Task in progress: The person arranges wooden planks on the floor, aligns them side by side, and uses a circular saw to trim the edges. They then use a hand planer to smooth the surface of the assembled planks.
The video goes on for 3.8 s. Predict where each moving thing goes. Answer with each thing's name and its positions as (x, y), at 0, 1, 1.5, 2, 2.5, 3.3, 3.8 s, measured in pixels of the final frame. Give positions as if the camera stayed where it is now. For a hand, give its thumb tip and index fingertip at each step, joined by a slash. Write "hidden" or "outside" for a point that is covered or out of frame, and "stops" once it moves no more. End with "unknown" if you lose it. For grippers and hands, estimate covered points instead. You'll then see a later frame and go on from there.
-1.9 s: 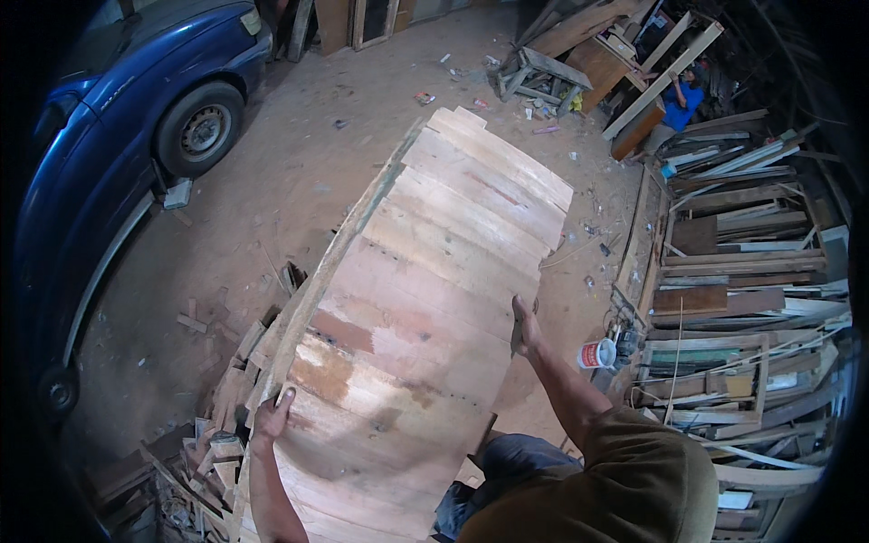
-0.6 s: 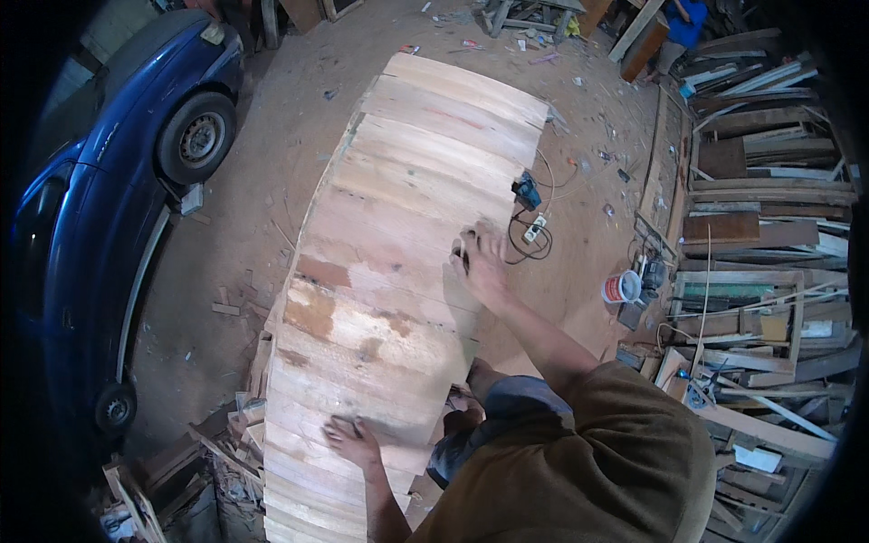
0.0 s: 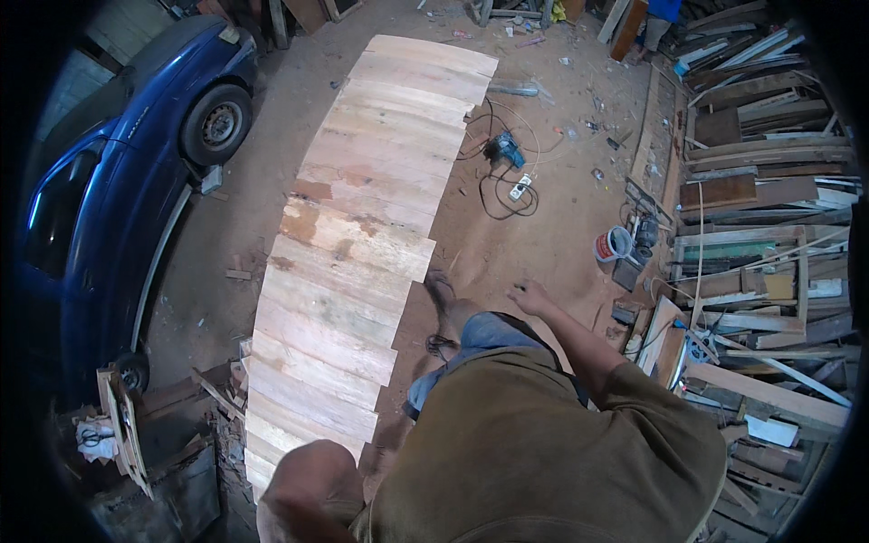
blue electric hand planer: hidden (464, 102) (464, 102) (464, 102) (464, 102) (483, 84) (508, 14)
left hand: outside (818, 225)/(806, 202) (665, 86)/(665, 86) outside (427, 90)/(410, 97) (437, 77)/(421, 86) (541, 78)/(544, 87)

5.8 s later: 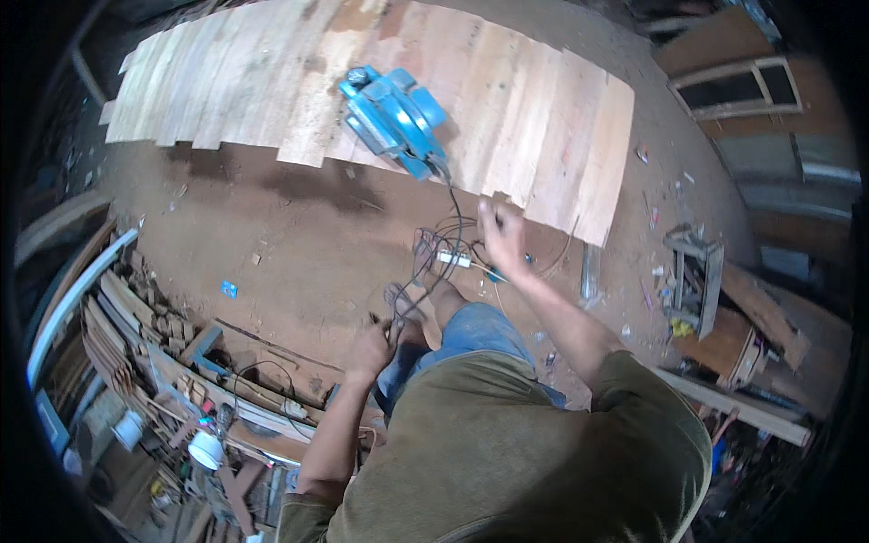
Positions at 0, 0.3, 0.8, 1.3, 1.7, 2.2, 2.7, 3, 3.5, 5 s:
teal circular saw: (494, 273) (494, 273) (494, 273) (494, 273) (494, 273) (494, 273) (494, 273) (494, 273) (494, 273) (569, 317)
black power cord with orange plug: (434, 278) (425, 306) (466, 298) (493, 288) (556, 313) (460, 350) (404, 345) (409, 349) (411, 355) (427, 306)
left hand: (401, 326)/(391, 328) (405, 293)/(408, 326) (262, 259)/(279, 285) (195, 305)/(206, 315) (527, 300)/(517, 282) (408, 381)/(403, 380) (379, 363)/(377, 362) (391, 357)/(387, 359) (399, 354)/(395, 356) (475, 355)/(474, 348)
right hand: (476, 208)/(479, 225) (459, 265)/(453, 269) (682, 300)/(680, 297) (741, 255)/(738, 250) (664, 293)/(665, 304) (641, 261)/(641, 271) (487, 258)/(491, 268) (462, 270)/(472, 274) (462, 270)/(468, 270) (580, 310)/(580, 308)

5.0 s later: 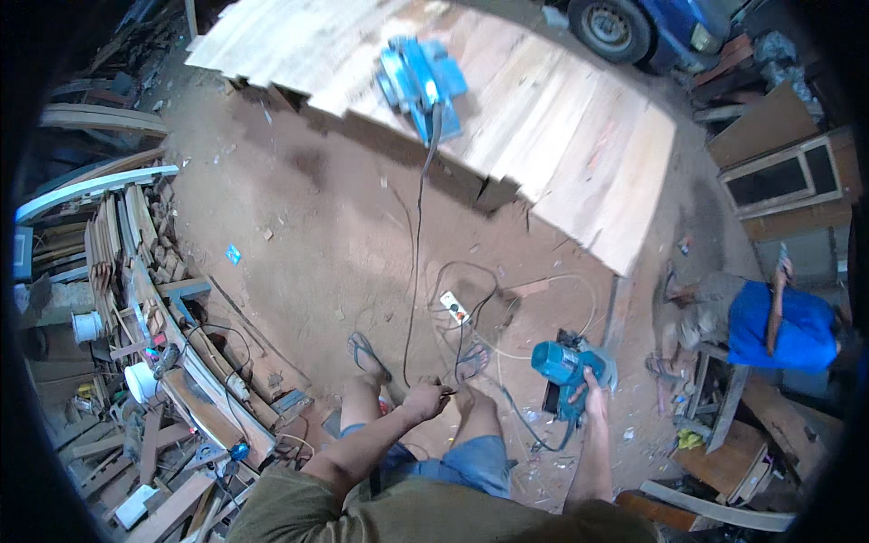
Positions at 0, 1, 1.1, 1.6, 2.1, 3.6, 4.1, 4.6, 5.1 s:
blue electric hand planer: (421, 86) (443, 82) (471, 76) (519, 80) stops
teal circular saw: (570, 373) (689, 354) (698, 337) (607, 196) (353, 146) (325, 132) (291, 112) (280, 112) (271, 106)
black power cord with orange plug: (411, 326) hidden hidden (449, 181) hidden hidden hidden hidden hidden
left hand: (446, 395)/(448, 388) (487, 77)/(440, 83) (509, 71)/(457, 76) (366, 127)/(376, 131) (304, 153)/(306, 159) (303, 134)/(308, 143) (272, 111)/(275, 120) (266, 113)/(270, 121) (259, 113)/(264, 121)
right hand: (586, 368)/(586, 369) (708, 391)/(714, 374) (716, 374)/(719, 357) (645, 267)/(646, 237) (347, 158)/(356, 145) (308, 139)/(319, 126) (280, 116)/(288, 106) (261, 110)/(271, 102) (251, 107)/(264, 100)

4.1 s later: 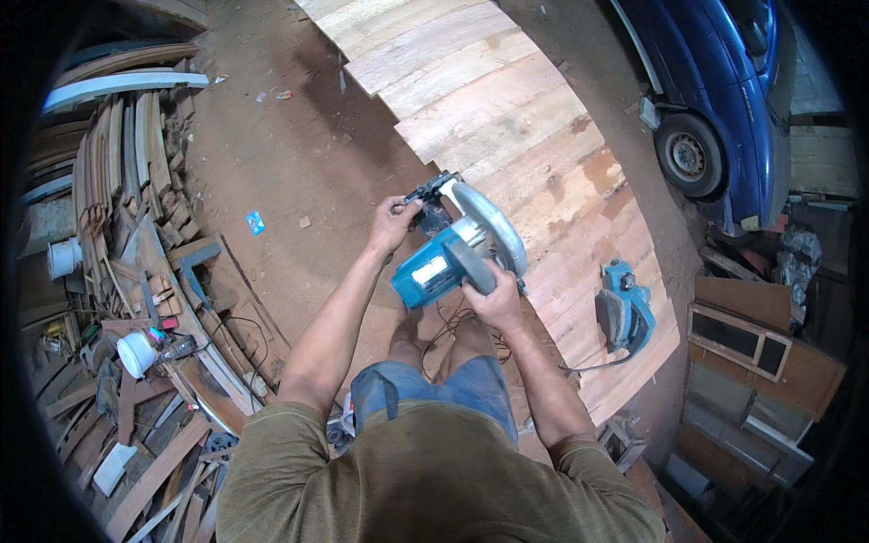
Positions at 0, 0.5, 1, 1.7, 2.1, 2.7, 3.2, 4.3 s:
teal circular saw: (456, 247) (434, 221) (423, 202) (397, 167) (371, 132) (359, 117) (334, 91) (455, 356)
left hand: (419, 202)/(412, 204) (399, 180)/(395, 182) (387, 168)/(384, 172) (361, 135)/(360, 141) (346, 109)/(345, 115) (335, 100)/(334, 104) (312, 78)/(313, 84) (307, 102)/(304, 114)
right hand: (464, 283)/(469, 264) (437, 249)/(443, 230) (421, 230)/(432, 215) (393, 189)/(401, 174) (368, 149)/(375, 137) (346, 133)/(360, 121) (319, 103)/(332, 89) (423, 376)/(444, 369)

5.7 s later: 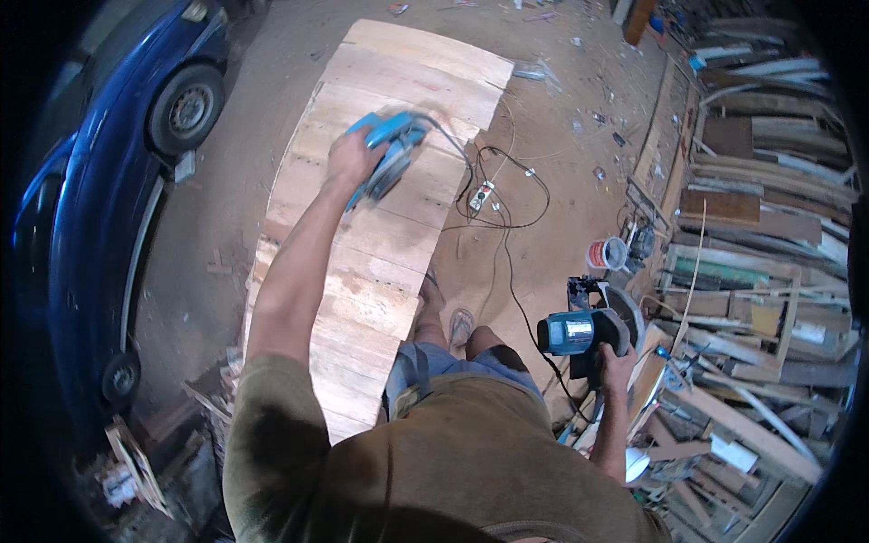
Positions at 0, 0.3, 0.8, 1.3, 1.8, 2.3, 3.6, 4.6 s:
blue electric hand planer: (384, 152) (363, 251) (315, 343) (309, 349) stops
teal circular saw: (592, 326) (595, 357) (579, 423) (598, 458) (657, 467) (712, 373) (717, 160) (622, 116)
black power cord with orange plug: (468, 183) (468, 183) (468, 183) (467, 323) (468, 155) (454, 113) (430, 285) (430, 285)
left hand: (383, 151)/(369, 132) (347, 268)/(348, 244) (349, 337)/(341, 314) (492, 323)/(484, 328) (512, 181)/(514, 207) (540, 123)/(507, 132) (605, 97)/(592, 103) (581, 156)/(575, 163)
right hand: (604, 342)/(606, 341) (605, 369)/(608, 365) (588, 428)/(590, 424) (606, 468)/(604, 468) (657, 476)/(648, 470) (698, 364)/(693, 363) (713, 162)/(707, 163) (605, 133)/(605, 134)

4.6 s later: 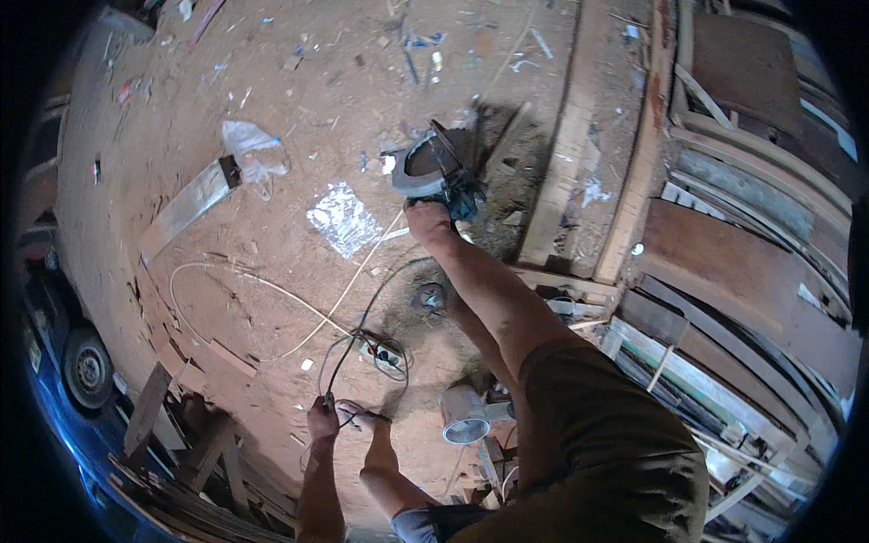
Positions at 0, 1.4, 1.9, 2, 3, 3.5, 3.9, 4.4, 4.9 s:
wooden plank panel: (201, 507) (201, 507) (201, 507) (201, 507) (232, 535) outside outside outside outside
teal circular saw: (437, 174) (383, 225) hidden hidden hidden hidden hidden hidden hidden
wooden-handled hatchet: (502, 147) (551, 266) outside outside (157, 517) (187, 536) outside outside outside
left hand: (333, 394)/(331, 402) (383, 514)/(385, 507) outside outside (266, 542)/(260, 530) outside/(273, 541) outside/(299, 541) stops
right hand: (418, 216)/(420, 214) (570, 300)/(580, 276) (273, 535)/(264, 518) outside/(258, 532) (158, 508)/(154, 498) (187, 525)/(180, 518) (230, 537)/(218, 534) (234, 539)/(224, 537) outside

